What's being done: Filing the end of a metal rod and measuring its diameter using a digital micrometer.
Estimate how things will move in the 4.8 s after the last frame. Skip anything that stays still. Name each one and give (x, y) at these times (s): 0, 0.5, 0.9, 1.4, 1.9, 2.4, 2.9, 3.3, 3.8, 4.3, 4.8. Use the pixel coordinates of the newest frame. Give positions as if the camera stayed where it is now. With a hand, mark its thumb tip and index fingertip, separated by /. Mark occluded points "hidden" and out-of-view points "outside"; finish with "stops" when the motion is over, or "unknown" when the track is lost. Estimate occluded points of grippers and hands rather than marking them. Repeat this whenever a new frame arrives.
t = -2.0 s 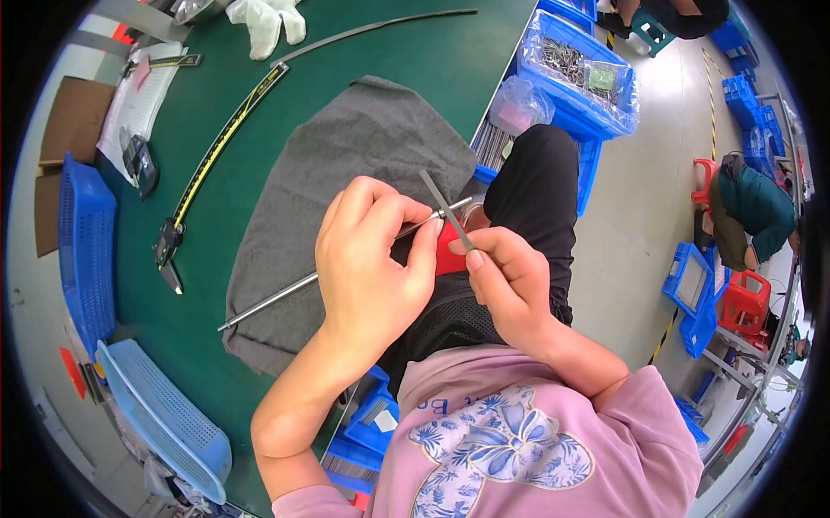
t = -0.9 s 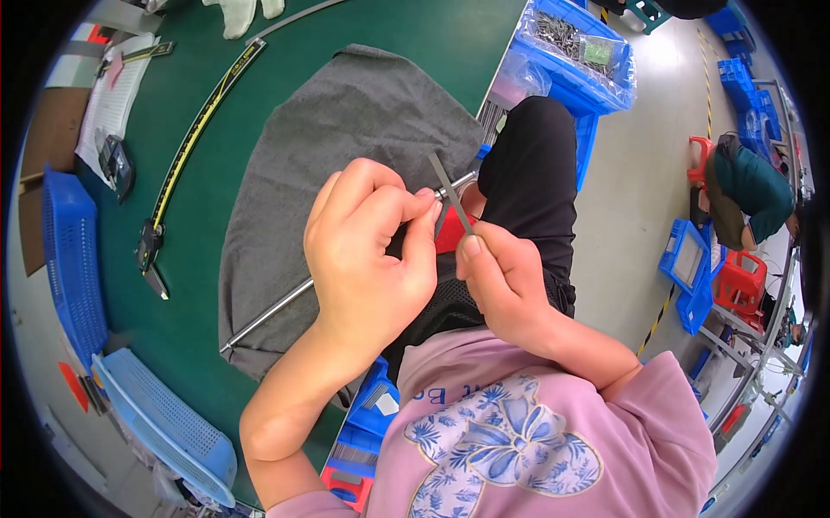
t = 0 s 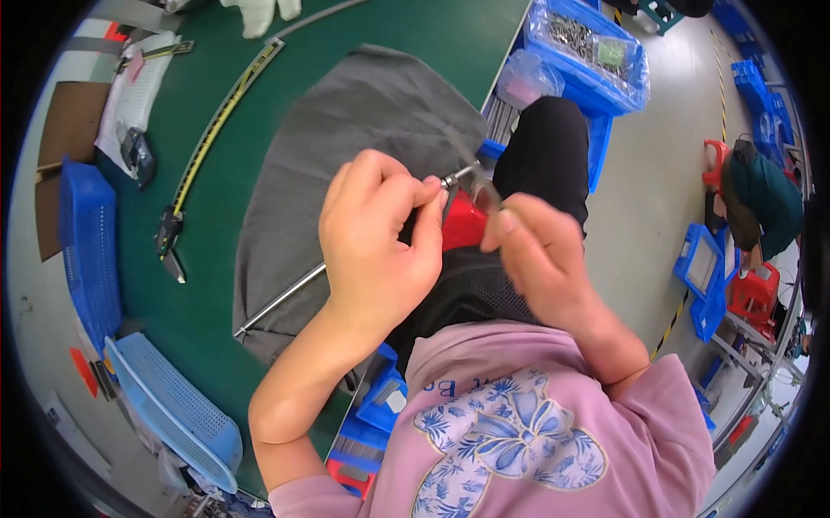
long steel rod with collar: (319, 269) (352, 249) (352, 249) (352, 249) (352, 249) (315, 269) (319, 278) (321, 278) (329, 279) stops
small flat metal file: (477, 179) (411, 114) (409, 107) (460, 107) (509, 111) (492, 160) (476, 193) (462, 195) (475, 205) (467, 194) (457, 181)
gray cloth: (324, 155) (361, 219) (372, 238) (383, 252) (318, 197) stops
left hand: (433, 199)/(428, 197) (352, 100)/(339, 113) (395, 120)/(389, 110) (418, 121)/(413, 114) (326, 134)/(321, 105) (425, 196)/(428, 189) (437, 202)/(434, 195) (437, 201)/(434, 193) (440, 202)/(436, 197) (437, 201)/(430, 209) (438, 203)/(430, 214)
right hand: (498, 222)/(490, 246) (440, 114)/(467, 108) (432, 113)/(432, 104) (487, 112)/(488, 109) (542, 138)/(534, 126) (528, 200)/(504, 169) (505, 229)/(491, 199) (488, 242)/(472, 212) (508, 258)/(484, 223) (500, 252)/(478, 212) (489, 244)/(469, 203)

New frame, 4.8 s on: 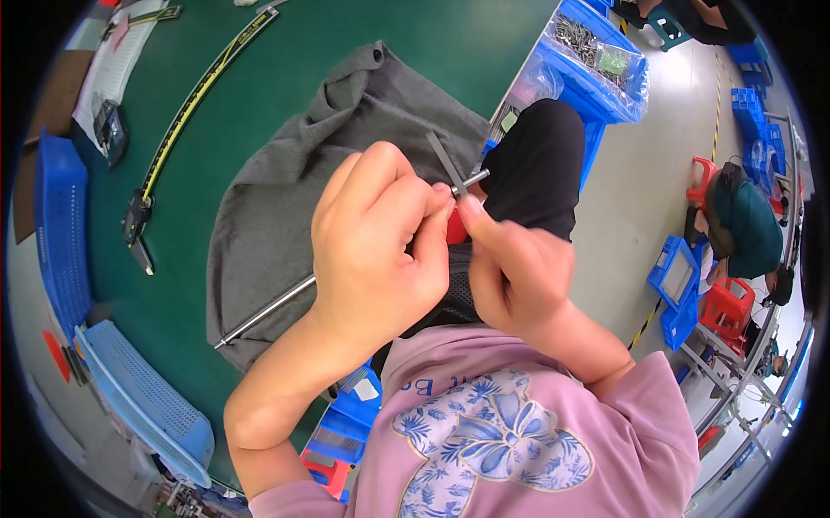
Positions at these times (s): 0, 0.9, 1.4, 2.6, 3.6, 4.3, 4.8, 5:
small flat metal file: (456, 180) (469, 205) (452, 172) (456, 170) (472, 201) (457, 180) (494, 229) (484, 221)
right hand: (483, 249)/(469, 207) (498, 275)/(479, 226) (482, 236)/(465, 199) (485, 235)/(466, 196) (499, 263)/(481, 219) (496, 256)/(473, 205) (529, 288)/(506, 257) (522, 284)/(501, 246)

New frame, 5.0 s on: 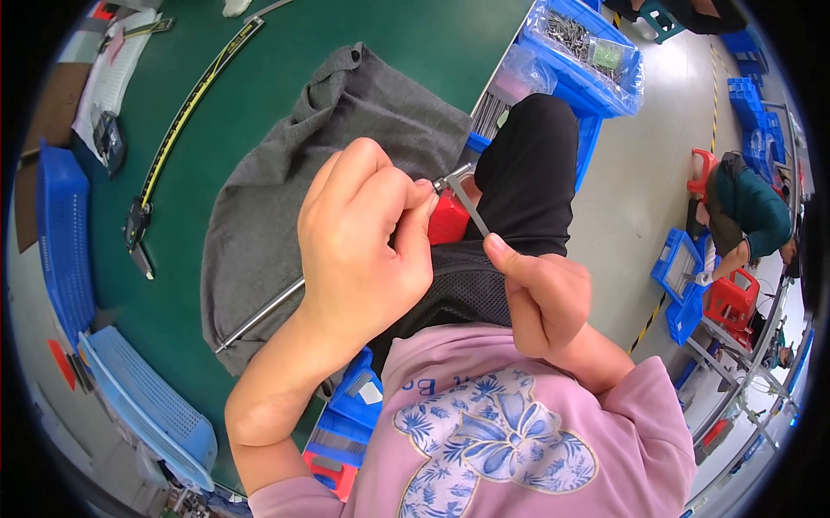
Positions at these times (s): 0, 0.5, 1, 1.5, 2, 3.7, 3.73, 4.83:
small flat metal file: (475, 216) (452, 190) (441, 174) (449, 188) (470, 223) (450, 185) (435, 166) (425, 156)
right hand: (517, 279)/(491, 241) (492, 263)/(467, 214) (492, 252)/(457, 199) (490, 262)/(465, 209) (511, 278)/(480, 244) (491, 254)/(467, 207) (486, 250)/(462, 203) (493, 237)/(456, 198)

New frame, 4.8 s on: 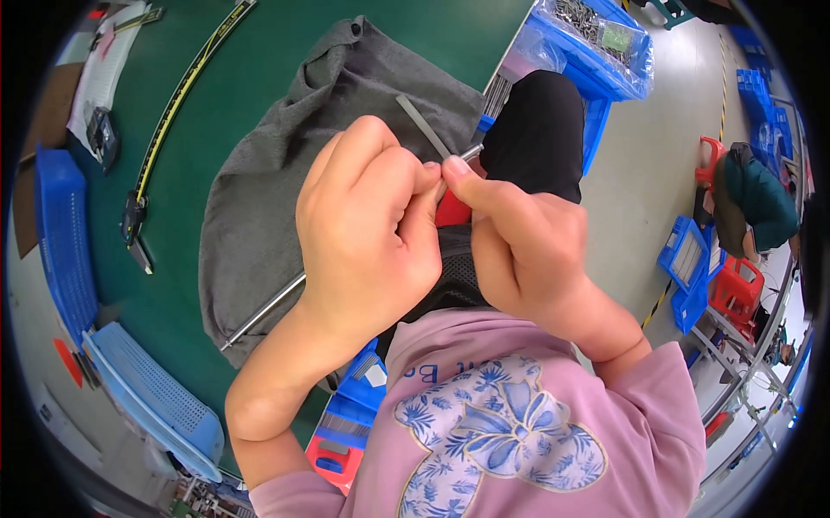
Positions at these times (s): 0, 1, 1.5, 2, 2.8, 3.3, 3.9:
long steel rod with collar: (301, 278) (303, 281) (304, 278) (303, 278) (303, 279) (300, 281) (283, 286)
small flat metal file: (433, 139) (461, 182) (464, 191) (462, 188) (503, 232) (489, 227) (483, 224)
left hand: (427, 186)/(416, 193) (425, 187)/(414, 197) (424, 188)/(415, 195) (424, 190)/(415, 197) (430, 194)/(419, 191) (425, 193)/(418, 189) (422, 191)/(422, 175)
right hand: (503, 224)/(467, 183) (507, 244)/(475, 204) (504, 241)/(476, 205) (504, 245)/(477, 206) (537, 282)/(517, 258) (525, 275)/(508, 247) (520, 271)/(503, 243)

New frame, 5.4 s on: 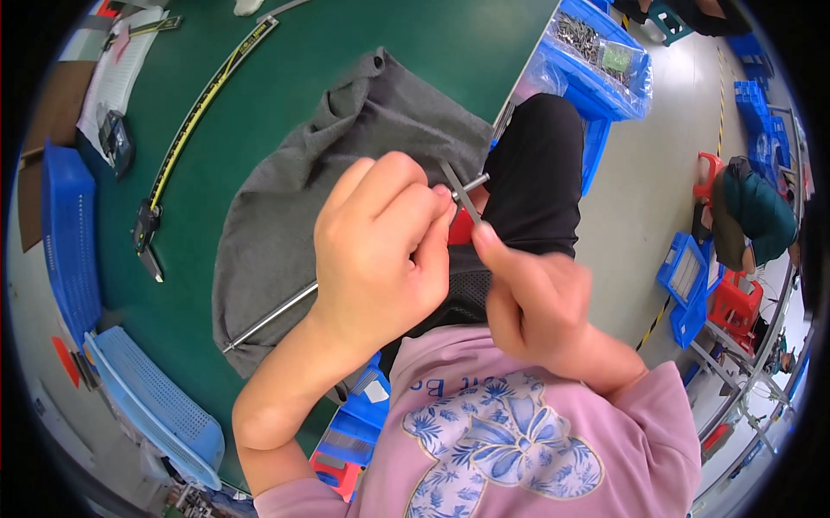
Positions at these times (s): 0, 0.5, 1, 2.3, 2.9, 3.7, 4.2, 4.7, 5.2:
small flat metal file: (467, 203) (471, 217) (463, 201) (445, 168) (442, 169) (439, 170) (463, 204) (463, 203) (446, 174)
right hand: (510, 270)/(480, 227) (498, 274)/(482, 233) (500, 271)/(480, 232) (489, 239)/(463, 200) (487, 241)/(462, 200) (493, 240)/(462, 198) (499, 263)/(478, 226) (494, 263)/(476, 223) (499, 246)/(470, 214)

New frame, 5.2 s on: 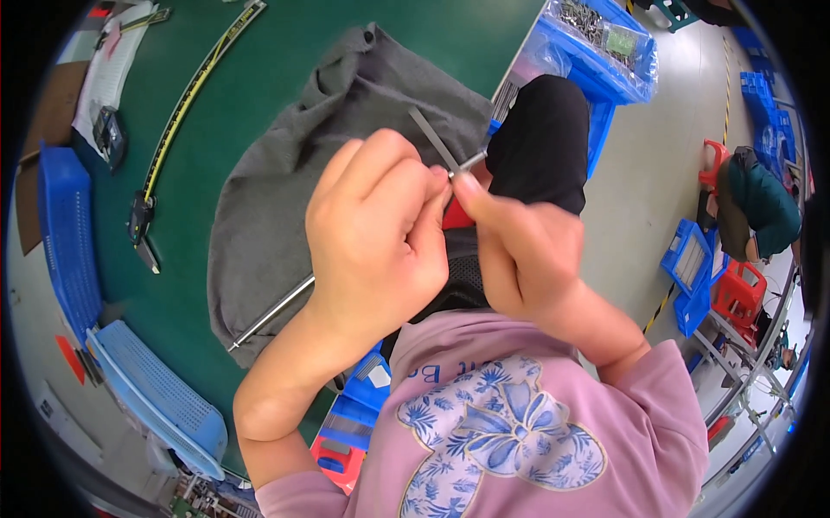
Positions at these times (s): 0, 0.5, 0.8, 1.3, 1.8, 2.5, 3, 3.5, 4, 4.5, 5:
small flat metal file: (444, 153) (449, 160) (444, 149) (467, 187) (472, 194) (450, 164) (468, 198) (456, 192) (438, 156) (441, 157) (471, 200)
right hand: (500, 228)/(470, 194) (500, 226)/(469, 191) (494, 228)/(470, 187) (502, 241)/(479, 204) (518, 247)/(483, 210) (491, 236)/(467, 184) (502, 241)/(478, 204) (492, 237)/(471, 203) (481, 231)/(462, 194) (489, 234)/(468, 188) (511, 248)/(483, 216)

